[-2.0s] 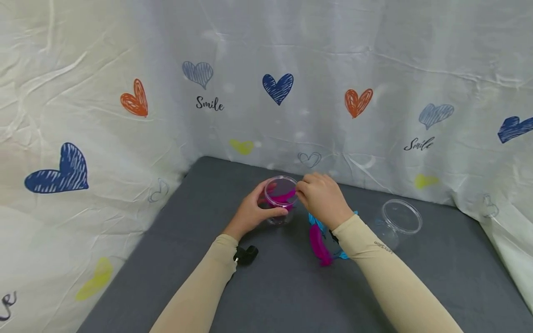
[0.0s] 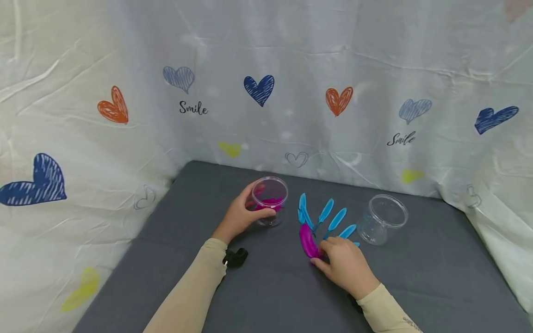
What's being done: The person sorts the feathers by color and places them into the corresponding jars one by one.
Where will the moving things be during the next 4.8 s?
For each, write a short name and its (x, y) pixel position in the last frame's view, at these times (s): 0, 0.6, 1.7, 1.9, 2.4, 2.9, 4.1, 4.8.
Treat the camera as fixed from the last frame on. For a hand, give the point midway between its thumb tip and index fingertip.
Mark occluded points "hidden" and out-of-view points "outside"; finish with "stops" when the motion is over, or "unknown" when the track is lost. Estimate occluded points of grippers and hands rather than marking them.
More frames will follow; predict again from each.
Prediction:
magenta feather: (308, 241) (307, 242) (307, 242) (313, 240) (307, 237) (310, 215) (277, 199) (269, 196)
right hand: (300, 257) (301, 261) (306, 261) (307, 258) (306, 249) (313, 228) (280, 197) (264, 191)

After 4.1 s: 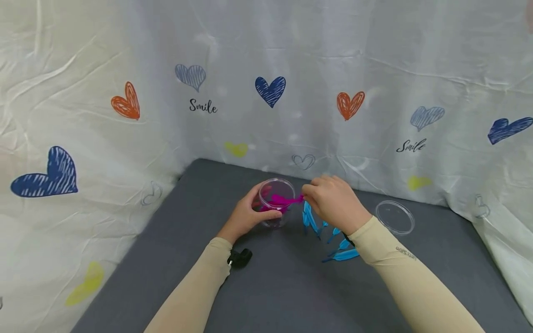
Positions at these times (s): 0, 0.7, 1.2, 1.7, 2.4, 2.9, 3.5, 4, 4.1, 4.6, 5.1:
blue feather: (331, 213) (331, 213) (331, 213) (331, 213) (331, 213) (331, 213) (331, 213) (321, 205) (325, 204) (349, 198) (380, 191)
left hand: (258, 195) (259, 195) (258, 194) (259, 193) (271, 189) (306, 225) (308, 225) (309, 226) (309, 225) (340, 200) (370, 168)
right hand: (287, 199) (271, 192) (268, 197) (333, 198) (381, 202) (374, 203) stops

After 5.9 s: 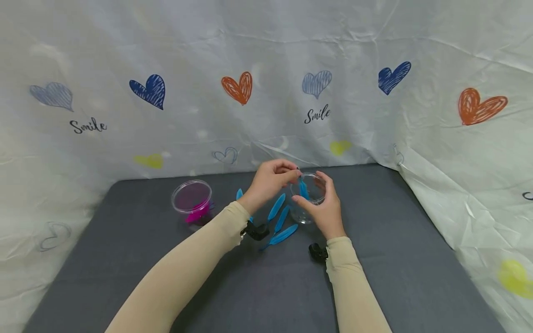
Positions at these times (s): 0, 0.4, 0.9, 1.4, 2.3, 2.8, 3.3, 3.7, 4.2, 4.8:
blue feather: (303, 188) (306, 195) (303, 205) stops
blue feather: (240, 195) (240, 195) (240, 195) (240, 195) (240, 195) (240, 195) (232, 198) (228, 196) (259, 193) (285, 176)
left hand: (283, 171) (287, 177) (286, 177) (268, 179) (226, 217) (230, 222) (229, 220) (230, 219) (251, 183) (266, 159)

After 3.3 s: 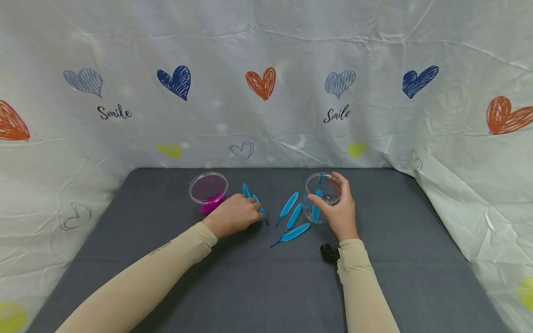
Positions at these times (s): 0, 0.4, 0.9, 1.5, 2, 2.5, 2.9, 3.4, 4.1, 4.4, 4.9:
blue feather: (247, 192) (244, 191) (276, 189) (304, 174) (325, 182) (329, 193) (325, 198) stops
left hand: (242, 214) (244, 213) (269, 179) (286, 156) (309, 165) (315, 178) (310, 180) (294, 180) (258, 210) (254, 219) (252, 220)

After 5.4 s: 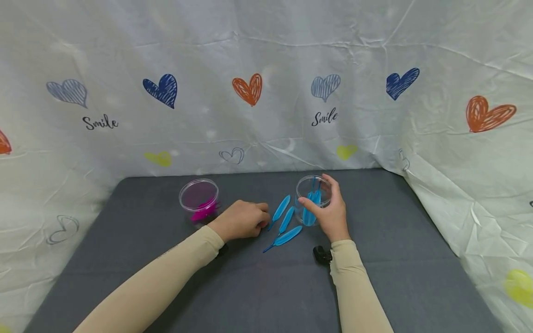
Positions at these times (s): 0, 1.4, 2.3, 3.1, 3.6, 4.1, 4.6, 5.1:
blue feather: hidden (302, 178) (306, 192) (311, 207) hidden hidden hidden hidden
left hand: (245, 224) (287, 160) (292, 174) (281, 179) (271, 195) (261, 208) (255, 220) (259, 222)

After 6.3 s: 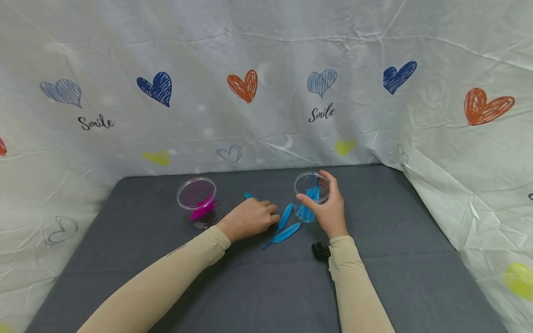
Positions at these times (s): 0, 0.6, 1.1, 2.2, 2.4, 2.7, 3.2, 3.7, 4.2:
blue feather: (252, 199) (267, 190) (280, 178) (314, 187) (314, 190) (314, 195) (312, 199) stops
left hand: (256, 217) (260, 190) (267, 161) (293, 168) (296, 173) (295, 177) (284, 178) (272, 191) (262, 217)

